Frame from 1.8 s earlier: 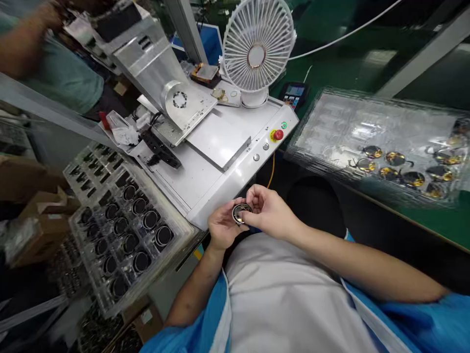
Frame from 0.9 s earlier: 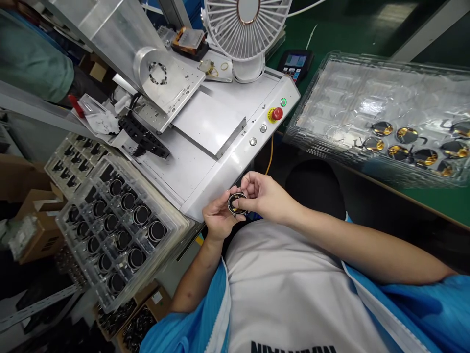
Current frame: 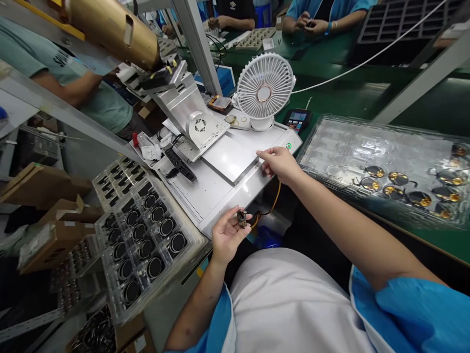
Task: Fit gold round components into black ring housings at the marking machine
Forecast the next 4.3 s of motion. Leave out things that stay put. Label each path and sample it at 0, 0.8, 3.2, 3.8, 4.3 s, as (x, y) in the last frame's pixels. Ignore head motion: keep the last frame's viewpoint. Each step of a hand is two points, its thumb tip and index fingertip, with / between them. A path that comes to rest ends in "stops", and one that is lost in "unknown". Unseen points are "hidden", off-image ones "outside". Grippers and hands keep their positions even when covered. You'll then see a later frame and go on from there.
black ring housing: hidden hidden (141, 203) (107, 181) (178, 68)
black ring housing: hidden hidden (188, 83) (180, 82) (264, 101)
left hand: (249, 229)/(239, 208) (256, 226)/(237, 201) (152, 205)/(148, 208) (116, 189)/(127, 195) (188, 82)/(189, 95)
right hand: (250, 152)/(263, 156) (246, 218)/(257, 219) unknown

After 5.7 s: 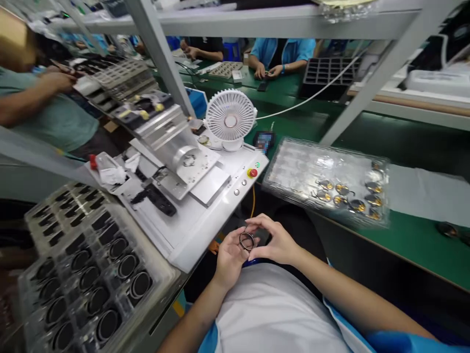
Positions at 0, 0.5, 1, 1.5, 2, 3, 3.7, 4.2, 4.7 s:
black ring housing: (247, 241) (243, 245) (246, 247) (251, 265) (232, 266) (250, 262) (244, 263) (230, 253) (232, 254)
gold and black round component: (325, 184) (332, 184) (332, 180) (247, 228) (229, 239) (228, 224) (235, 234) (228, 252) (232, 252)
left hand: (247, 251)/(244, 229) (245, 252)/(240, 235) (250, 255)/(245, 238) (258, 290)/(248, 233) (229, 280)/(235, 238) (260, 276)/(242, 231) (252, 280)/(236, 237) (236, 269)/(225, 240) (239, 270)/(224, 243)
right hand: (248, 265)/(245, 225) (327, 185)/(325, 180) (331, 181)/(331, 179) (250, 230)/(242, 219) (240, 238)/(238, 244) (230, 227)/(230, 221) (236, 234)/(244, 231) (227, 259)/(240, 245) (232, 257)/(235, 239)

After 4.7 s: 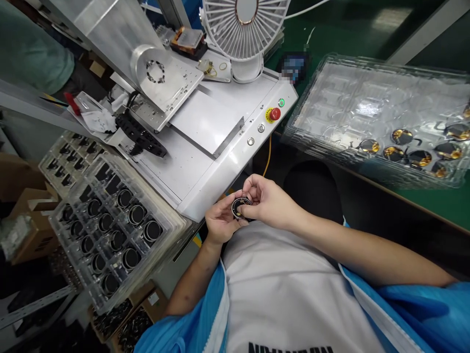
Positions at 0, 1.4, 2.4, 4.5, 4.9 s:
black ring housing: (241, 208) (224, 195) (232, 198) hidden hidden
gold and black round component: (242, 208) (225, 195) (232, 198) hidden hidden
left hand: (249, 223)/(232, 196) (229, 207)/(215, 189) (243, 208)/(220, 182) (102, 208)/(101, 221) (71, 226)/(80, 226)
right hand: (241, 211)/(245, 193) (220, 193)/(234, 181) (230, 198)/(243, 200) unknown

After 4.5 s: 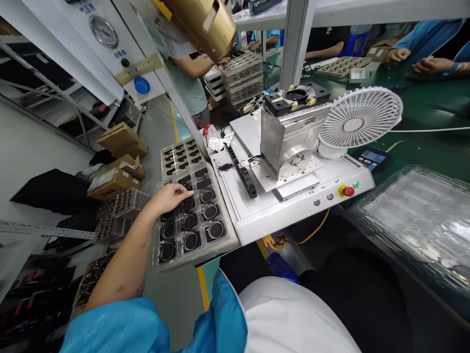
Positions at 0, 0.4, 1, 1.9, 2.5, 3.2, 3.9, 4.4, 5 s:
black ring housing: (297, 95) (297, 95) (307, 69) (316, 185) (321, 241) (304, 249) (306, 257) (297, 250) (285, 253)
gold and black round component: outside outside outside outside outside outside (339, 234) (313, 224) (292, 217)
black ring housing: hidden (208, 184) (284, 93) (344, 77) (344, 77) (344, 77) hidden hidden hidden
left hand: (199, 192)/(188, 200) (202, 196)/(201, 199) (276, 105)/(272, 110) (263, 236)/(287, 205) (310, 249)/(309, 233) (307, 252)/(305, 238) (309, 270)/(316, 235) (299, 259)/(301, 225) (291, 269)/(283, 221)

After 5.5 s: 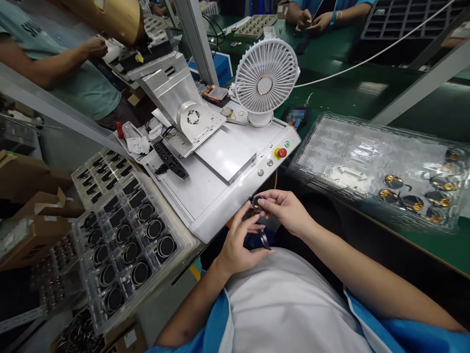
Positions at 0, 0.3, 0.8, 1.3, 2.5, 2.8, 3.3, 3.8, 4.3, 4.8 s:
black ring housing: (264, 240) (262, 241) (247, 233) (252, 241) (253, 243) (254, 245) (255, 249) (257, 251) stops
gold and black round component: (257, 201) (258, 204) (268, 208) (272, 221) (275, 231) (274, 233) (281, 253) (283, 255) stops
left hand: (272, 252)/(259, 214) (270, 253)/(261, 217) (248, 246)/(243, 220) (260, 263)/(244, 225) (267, 268)/(247, 229) (269, 269)/(249, 233) (271, 279)/(249, 235) (269, 279)/(249, 235) stops
right hand: (255, 202)/(254, 201) (252, 211)/(257, 208) (264, 210)/(271, 211) (270, 221)/(278, 222) (273, 233)/(278, 236) (273, 234)/(279, 239) (283, 256)/(290, 256) (286, 261)/(292, 258) stops

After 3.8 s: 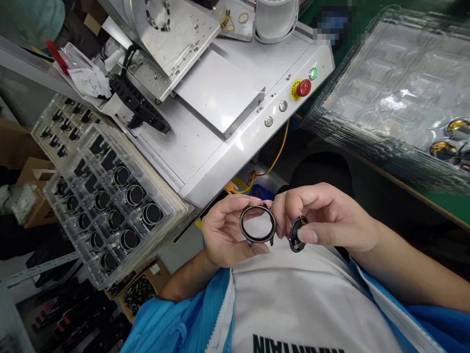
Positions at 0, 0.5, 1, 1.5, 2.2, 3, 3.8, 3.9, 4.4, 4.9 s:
black ring housing: (258, 225) (260, 226) (259, 228) (259, 226) (260, 209) (263, 210) (253, 200) (241, 193) (238, 194) (242, 191)
gold and black round component: (297, 233) (298, 236) (296, 235) (297, 236) (263, 210) (266, 212) (254, 200) (242, 193) (238, 194) (242, 191)
left hand: (272, 257)/(248, 206) (271, 258)/(250, 207) (275, 258)/(252, 209) (274, 259)/(250, 208) (273, 234)/(253, 200) (273, 234)/(254, 198) (260, 215)/(244, 189) (251, 207)/(234, 182) (249, 205)/(226, 175) (252, 202)/(230, 174)
right hand: (300, 242)/(307, 235) (302, 244)/(309, 239) (297, 242)/(306, 237) (300, 245)/(307, 238) (260, 220)/(275, 207) (264, 212)/(274, 200) (244, 206)/(263, 202) (234, 195)/(251, 187) (248, 94)/(268, 104) (236, 200)/(254, 197)

